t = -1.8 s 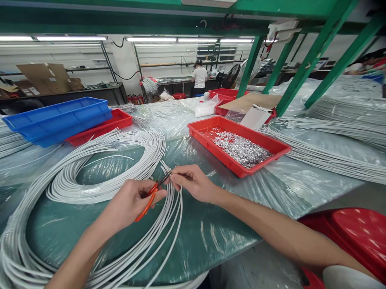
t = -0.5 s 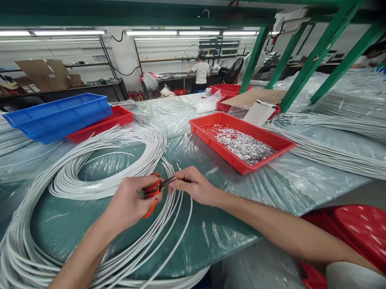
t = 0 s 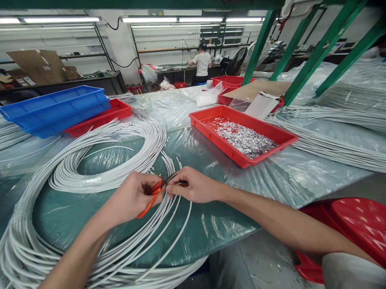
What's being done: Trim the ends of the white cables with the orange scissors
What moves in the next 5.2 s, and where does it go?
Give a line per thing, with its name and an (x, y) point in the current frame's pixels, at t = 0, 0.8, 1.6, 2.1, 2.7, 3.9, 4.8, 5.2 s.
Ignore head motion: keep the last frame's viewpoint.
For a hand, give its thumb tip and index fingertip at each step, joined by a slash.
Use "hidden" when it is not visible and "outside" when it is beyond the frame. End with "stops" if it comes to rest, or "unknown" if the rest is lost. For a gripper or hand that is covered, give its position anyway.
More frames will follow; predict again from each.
orange-handled scissors: (156, 191) (149, 184) (150, 182) (150, 182) (152, 183) (140, 172) stops
single white cable: (186, 222) (187, 224) (187, 223) (185, 222) (184, 222) (180, 219) (174, 211) (174, 211)
left hand: (161, 194)/(150, 200) (165, 179)/(166, 176) (164, 175)/(161, 182) (164, 175)/(161, 180) (161, 176)/(155, 185) (146, 169)/(138, 178) (144, 172)/(139, 181) (144, 172)/(141, 178)
right hand: (167, 190)/(173, 201) (167, 173)/(173, 188) (165, 171)/(167, 186) (166, 170)/(168, 186) (164, 173)/(170, 186) (166, 163)/(164, 172) (226, 278)/outside (182, 174)/(189, 172)

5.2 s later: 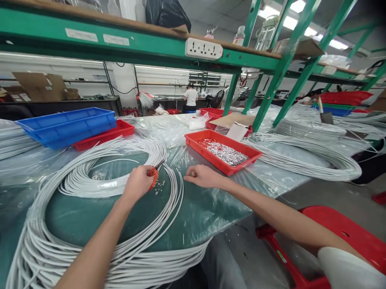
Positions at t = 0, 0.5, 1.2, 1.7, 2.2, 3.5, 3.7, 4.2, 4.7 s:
orange-handled scissors: (154, 176) (155, 176) (157, 176) (160, 176) (164, 180) stops
single white cable: (180, 207) (184, 207) (187, 207) (189, 199) (191, 197) (190, 198) stops
left hand: (155, 175)/(153, 180) (156, 175)/(151, 181) (171, 172)/(165, 177) (173, 172)/(164, 181) (175, 179)/(159, 185) (175, 182)/(164, 189) (173, 183)/(162, 187) (177, 183)/(165, 190) (176, 178)/(165, 188)
right hand: (184, 178)/(189, 178) (178, 176)/(179, 173) (169, 173)/(168, 176) (178, 164)/(177, 173) (179, 165)/(181, 173) (178, 166)/(176, 173) (176, 168)/(174, 178) (177, 168)/(181, 174) (177, 167)/(176, 174)

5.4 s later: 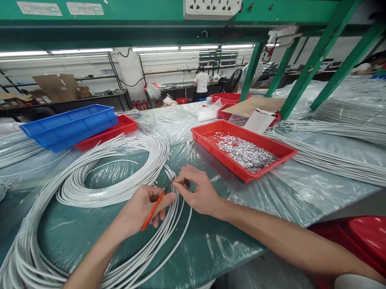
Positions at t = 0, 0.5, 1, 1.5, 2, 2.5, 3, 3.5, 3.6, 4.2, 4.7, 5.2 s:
orange-handled scissors: (158, 201) (150, 194) (150, 191) (150, 191) (156, 193) (152, 194) (151, 194) (152, 194) (152, 195) (149, 192) (153, 194) (158, 196)
single white cable: (186, 229) (186, 231) (188, 234) (185, 232) (186, 235) (181, 237) (181, 234) (182, 237) (182, 237) (187, 235) (191, 232) (191, 235)
left hand: (176, 196)/(168, 210) (170, 188)/(160, 200) (168, 189)/(162, 195) (169, 189)/(159, 203) (163, 196)/(160, 200) (169, 195)/(164, 197) (169, 195)/(164, 198) (166, 200)/(162, 202) (167, 199)/(162, 200) (165, 185)/(164, 192) (168, 191)/(165, 194) (162, 197)/(163, 199)
right hand: (175, 181)/(180, 190) (175, 179)/(178, 187) (169, 188)/(171, 193) (166, 192)/(172, 196) (171, 188)/(177, 196) (171, 189)/(177, 199) (171, 189)/(174, 199) (172, 189)/(177, 198) (171, 189)/(178, 198) (168, 187)/(172, 193) (170, 187)/(170, 196) (169, 190)/(174, 194)

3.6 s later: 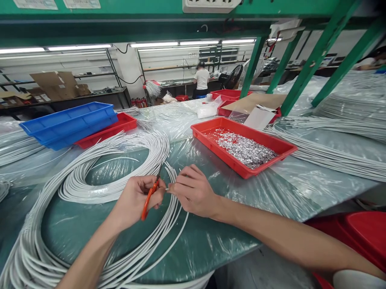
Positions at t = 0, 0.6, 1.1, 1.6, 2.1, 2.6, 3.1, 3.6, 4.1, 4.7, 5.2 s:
single white cable: (182, 230) (187, 229) (191, 226) (191, 229) (192, 229) (189, 228) (190, 229) (188, 224) stops
left hand: (167, 195)/(162, 196) (165, 181)/(164, 188) (168, 187)/(165, 190) (162, 193)/(163, 195) (163, 195)/(162, 196) (167, 188)/(163, 196) (169, 183)/(164, 190) (166, 178)/(161, 193) (170, 188)/(148, 197) (170, 189)/(149, 200) (170, 190)/(152, 203)
right hand: (171, 185)/(178, 194) (168, 182)/(172, 189) (169, 183)/(170, 191) (169, 186)/(174, 189) (168, 187)/(170, 193) (168, 188)/(169, 194) (170, 182)/(171, 192) (171, 181)/(172, 189) (174, 173)/(170, 182) (172, 177)/(171, 186) (170, 178)/(168, 186)

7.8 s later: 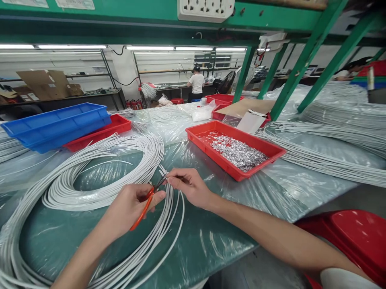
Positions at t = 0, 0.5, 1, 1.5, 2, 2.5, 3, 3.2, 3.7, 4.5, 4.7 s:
orange-handled scissors: (150, 199) (150, 200) (150, 199) (151, 199) (151, 199) (144, 193) (142, 193) (141, 193) (140, 192) (128, 185) (141, 191)
left hand: (166, 191)/(152, 209) (167, 192)/(153, 210) (167, 191)/(151, 211) (167, 195)/(149, 210) (166, 197)/(150, 210) (161, 184)/(150, 198) (162, 187)/(154, 199) (163, 187)/(152, 201) (161, 186)/(149, 207) (149, 176)/(142, 195) (153, 184)/(144, 193)
right hand: (167, 179)/(164, 186) (167, 180)/(164, 186) (166, 181)/(166, 188) (166, 184)/(169, 188) (166, 184)/(170, 190) (165, 179)/(167, 187) (163, 187)/(163, 196) (162, 190)/(163, 193) (164, 192)/(159, 196) (163, 189)/(154, 183) (163, 185)/(158, 178)

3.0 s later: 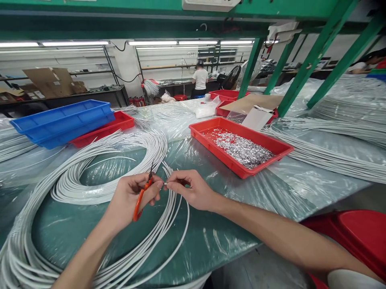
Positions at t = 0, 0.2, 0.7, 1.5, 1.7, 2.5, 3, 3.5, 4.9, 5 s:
orange-handled scissors: (145, 189) (145, 189) (144, 188) (131, 181) (145, 187) (153, 188) (151, 195) (150, 195) (148, 191) (149, 191)
left hand: (166, 183)/(158, 195) (166, 183)/(156, 197) (164, 182)/(152, 203) (152, 172)/(145, 190) (156, 180)/(148, 189) (157, 187)/(149, 196) (161, 193)/(144, 202) stops
right hand: (166, 183)/(167, 192) (165, 186)/(166, 189) (167, 188)/(163, 192) (166, 185)/(157, 179) (166, 181)/(161, 174) (167, 182)/(166, 178) (166, 188)/(166, 184) (164, 188)/(164, 184) (166, 182)/(164, 178) (167, 180)/(164, 173)

